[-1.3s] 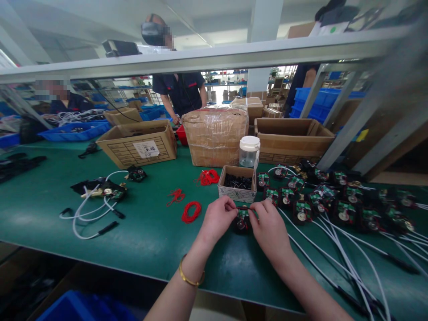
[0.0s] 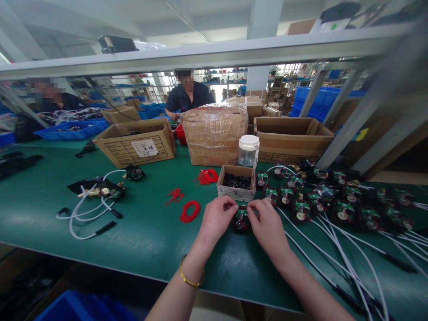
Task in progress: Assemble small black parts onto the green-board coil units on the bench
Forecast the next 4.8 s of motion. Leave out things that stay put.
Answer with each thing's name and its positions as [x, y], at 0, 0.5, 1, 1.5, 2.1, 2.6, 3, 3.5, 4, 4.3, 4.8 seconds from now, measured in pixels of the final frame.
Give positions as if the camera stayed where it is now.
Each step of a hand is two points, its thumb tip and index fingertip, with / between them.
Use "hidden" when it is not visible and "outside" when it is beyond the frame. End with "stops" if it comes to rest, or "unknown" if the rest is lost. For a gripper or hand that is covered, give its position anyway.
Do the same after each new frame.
left hand: [235, 206]/[238, 208] [236, 206]/[237, 208] [233, 211]/[236, 207] [233, 227]/[236, 206] [237, 232]/[237, 207] [231, 236]/[236, 207] [244, 234]/[243, 207] [241, 235]/[243, 208] [242, 232]/[244, 207] stops
right hand: [250, 208]/[248, 210] [249, 207]/[248, 210] [252, 213]/[247, 208] [252, 227]/[247, 207] [247, 229]/[246, 207] [259, 229]/[253, 204] [246, 181]/[242, 183] [227, 184]/[229, 180] [259, 209]/[259, 213] [249, 226]/[249, 221] [247, 223]/[251, 221]

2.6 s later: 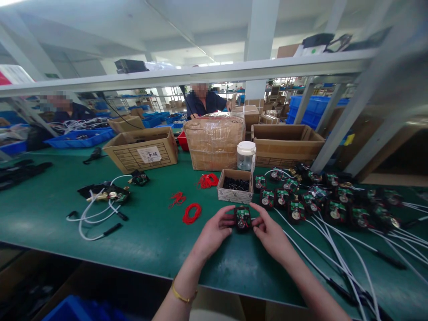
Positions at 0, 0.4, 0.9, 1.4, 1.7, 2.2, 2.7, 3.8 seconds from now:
left hand: [231, 234]/[235, 208] [243, 233]/[242, 207] [240, 234]/[241, 209] [241, 231]/[242, 207] stops
right hand: [257, 227]/[251, 205] [244, 183]/[240, 185] [226, 187]/[229, 183] [255, 208]/[256, 213] [247, 224]/[247, 220] [245, 222]/[249, 220] [245, 220]/[248, 222] [262, 223]/[259, 216]

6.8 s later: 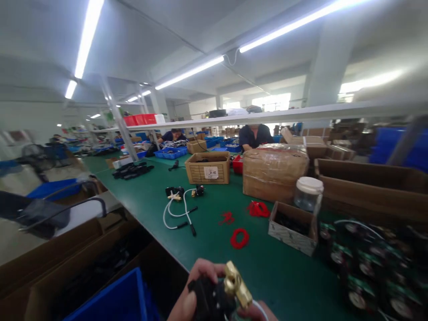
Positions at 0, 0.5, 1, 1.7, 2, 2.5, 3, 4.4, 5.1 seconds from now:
black coil unit with brass valve and white cable: [235, 256] [290, 276] [298, 275] [299, 274] stops
thin red wire: hidden hidden hidden hidden hidden hidden [247, 235] [279, 252] [289, 276]

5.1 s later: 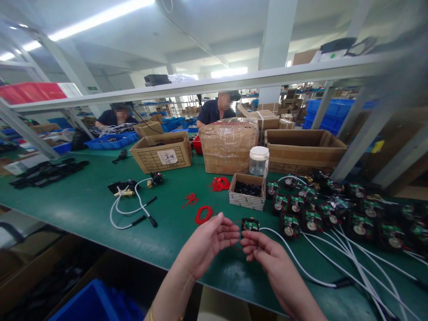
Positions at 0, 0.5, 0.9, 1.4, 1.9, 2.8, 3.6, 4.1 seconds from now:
thin red wire: [240, 235] [242, 236] [242, 237] [245, 236] [251, 253] hidden hidden hidden
left hand: [223, 214]/[231, 224] [223, 212]/[232, 219] [226, 215]/[235, 223] [235, 225]/[244, 234] [247, 257]/[251, 261] [240, 225]/[243, 229] stops
right hand: [250, 251]/[241, 234] [254, 254]/[244, 236] [255, 249]/[247, 235] [251, 240]/[248, 237] [257, 254]/[252, 254] [256, 225]/[253, 229] [256, 221]/[253, 224] [257, 221]/[254, 223]

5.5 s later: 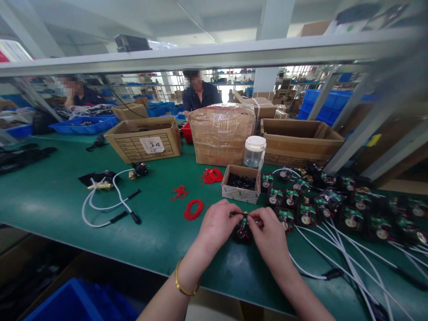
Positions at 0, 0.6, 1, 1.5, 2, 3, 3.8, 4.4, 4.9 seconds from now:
left hand: [240, 216]/[243, 216] [239, 215]/[243, 216] [245, 217]/[248, 217] [239, 214]/[245, 214] [244, 217]/[244, 215] [237, 215]/[242, 214] [235, 219]/[239, 212] [240, 227]/[234, 210] unknown
right hand: [250, 217]/[249, 221] [251, 217]/[249, 216] [251, 217]/[250, 220] [251, 217]/[250, 220] [251, 216]/[250, 220] [251, 217]/[250, 221] [252, 217]/[249, 217] [251, 240]/[244, 216] unknown

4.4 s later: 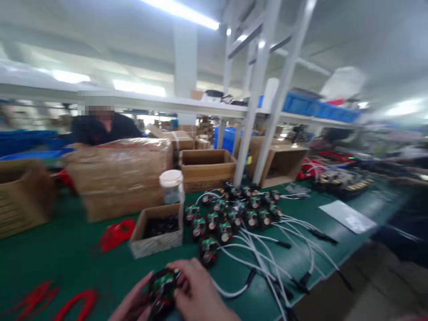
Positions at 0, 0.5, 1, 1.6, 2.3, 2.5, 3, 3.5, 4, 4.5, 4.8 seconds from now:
small black plastic part: hidden hidden hidden hidden hidden hidden hidden [175, 267] [175, 303] [178, 297] [177, 298]

